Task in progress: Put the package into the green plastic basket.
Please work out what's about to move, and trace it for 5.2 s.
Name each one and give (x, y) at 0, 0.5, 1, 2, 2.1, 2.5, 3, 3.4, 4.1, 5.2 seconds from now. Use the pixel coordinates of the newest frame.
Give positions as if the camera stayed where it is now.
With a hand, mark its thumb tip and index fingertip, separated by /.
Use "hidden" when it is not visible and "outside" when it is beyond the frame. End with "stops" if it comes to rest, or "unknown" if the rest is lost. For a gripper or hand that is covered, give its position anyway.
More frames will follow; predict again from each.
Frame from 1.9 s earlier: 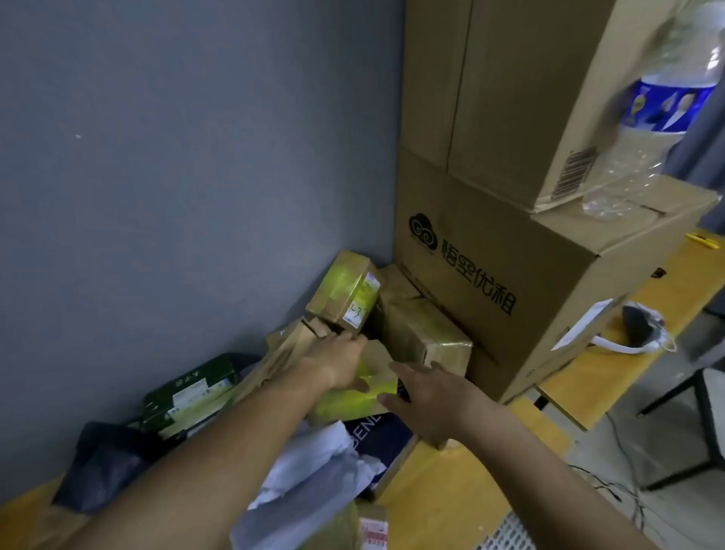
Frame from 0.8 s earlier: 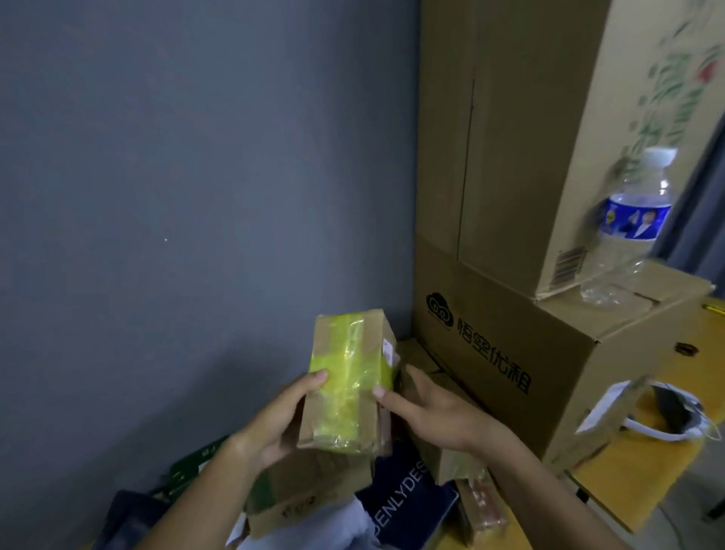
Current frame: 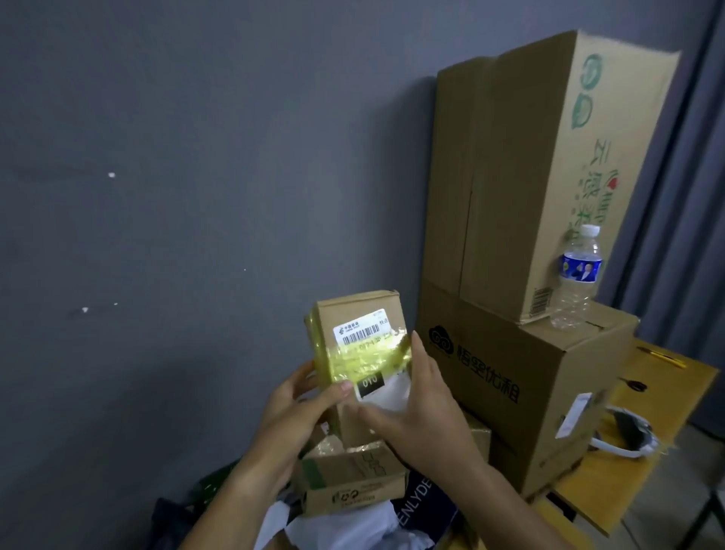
small cardboard box with yellow tape: (362, 365) (272, 408) (384, 415) outside outside hidden outside outside outside outside
left hand: (351, 385)/(338, 360) (208, 445)/(241, 422) (327, 490)/(338, 414) outside outside outside outside outside outside outside
right hand: (347, 403)/(410, 324) (329, 463)/(327, 412) (448, 488)/(447, 434) outside outside unknown

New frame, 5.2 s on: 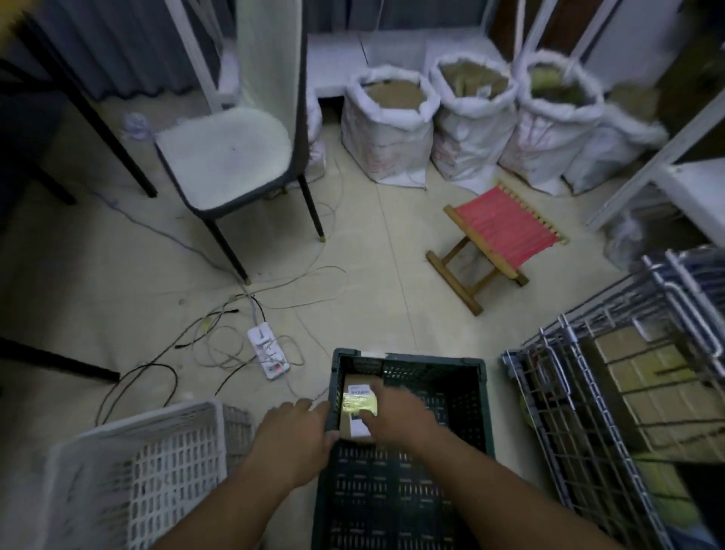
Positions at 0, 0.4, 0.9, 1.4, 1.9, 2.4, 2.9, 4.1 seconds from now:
left hand: (336, 426)/(325, 398) outside/(99, 529) unknown
right hand: (363, 410)/(374, 390) outside/(268, 444) unknown

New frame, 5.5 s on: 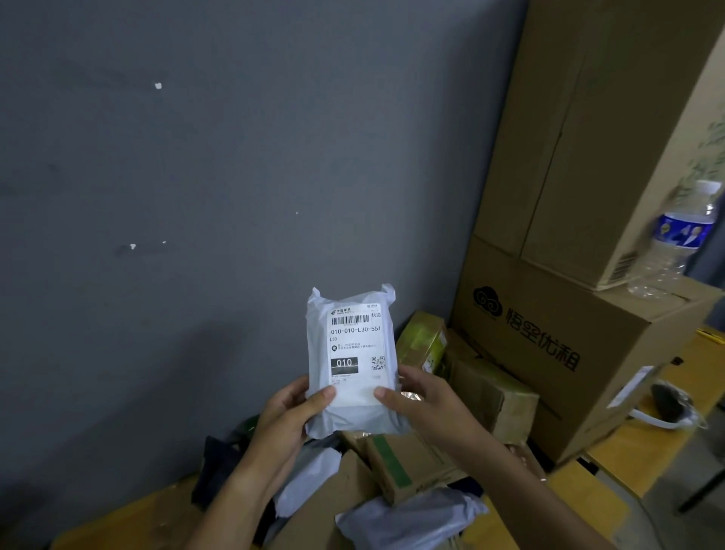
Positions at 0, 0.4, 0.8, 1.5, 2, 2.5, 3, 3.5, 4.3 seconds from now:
white plastic mailer package: (353, 363) (395, 378) (534, 434) outside outside outside outside outside outside
left hand: (339, 392)/(339, 374) (373, 411)/(377, 389) (512, 471)/(503, 444) outside outside outside outside outside outside
right hand: (377, 386)/(373, 370) (423, 405)/(414, 387) (587, 483)/(567, 456) outside outside outside outside outside outside

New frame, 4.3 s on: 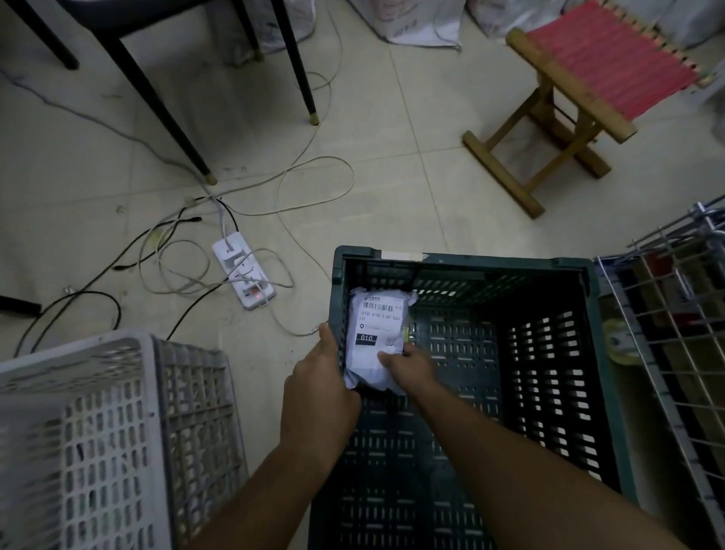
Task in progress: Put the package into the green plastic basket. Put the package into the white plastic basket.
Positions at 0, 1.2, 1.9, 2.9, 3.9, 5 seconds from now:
left hand: (341, 373)/(314, 311) outside/(243, 416) unknown
right hand: (379, 357)/(384, 352) outside/(479, 390) unknown

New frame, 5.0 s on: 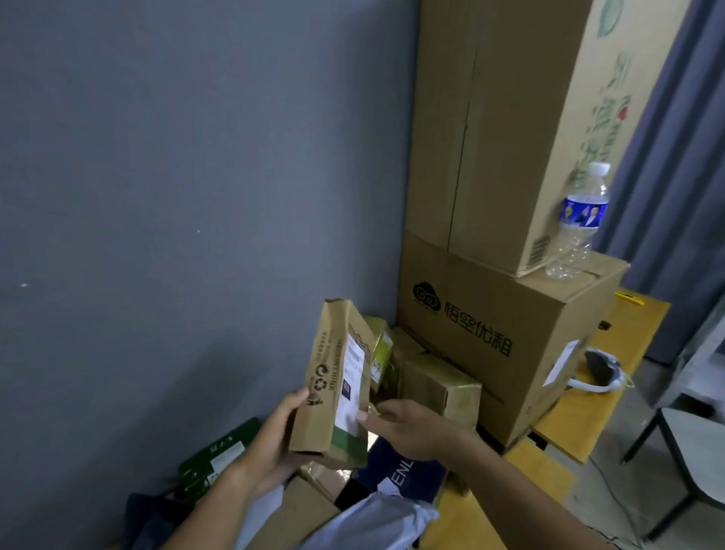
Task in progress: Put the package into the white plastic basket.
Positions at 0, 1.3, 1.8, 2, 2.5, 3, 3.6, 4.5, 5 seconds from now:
flat brown box with green stripe: (336, 383) (327, 363) (380, 382) (428, 397) outside outside outside outside outside
left hand: (311, 389)/(337, 393) (272, 430)/(277, 411) (327, 449)/(330, 432) (375, 463)/(380, 447) outside outside outside outside outside
right hand: (356, 412)/(360, 422) (336, 425)/(349, 403) (392, 445)/(402, 428) (446, 465)/(452, 439) outside outside outside outside outside

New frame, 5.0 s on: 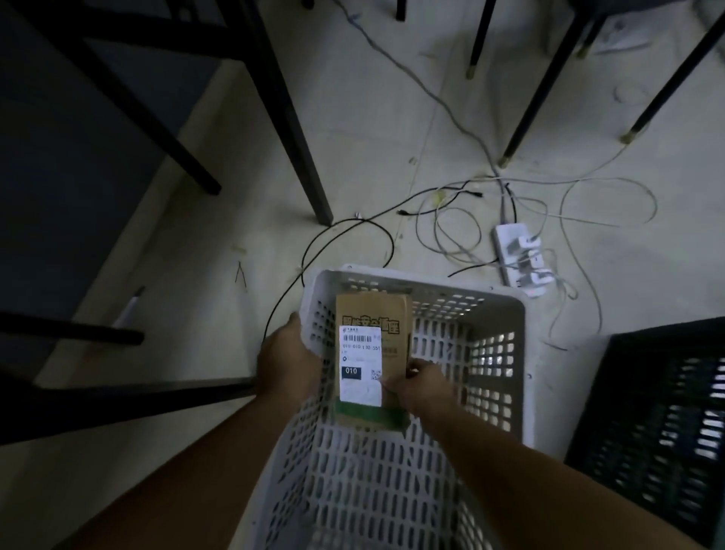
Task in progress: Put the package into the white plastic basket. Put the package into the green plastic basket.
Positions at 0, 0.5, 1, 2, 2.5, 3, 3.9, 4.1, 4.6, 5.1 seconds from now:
left hand: (308, 350)/(311, 333) (309, 344)/(289, 303) (309, 345)/(290, 300) (331, 408)/(327, 354) unknown
right hand: (386, 379)/(393, 372) (373, 370)/(373, 369) (380, 368)/(377, 373) (400, 391)/(395, 368) unknown

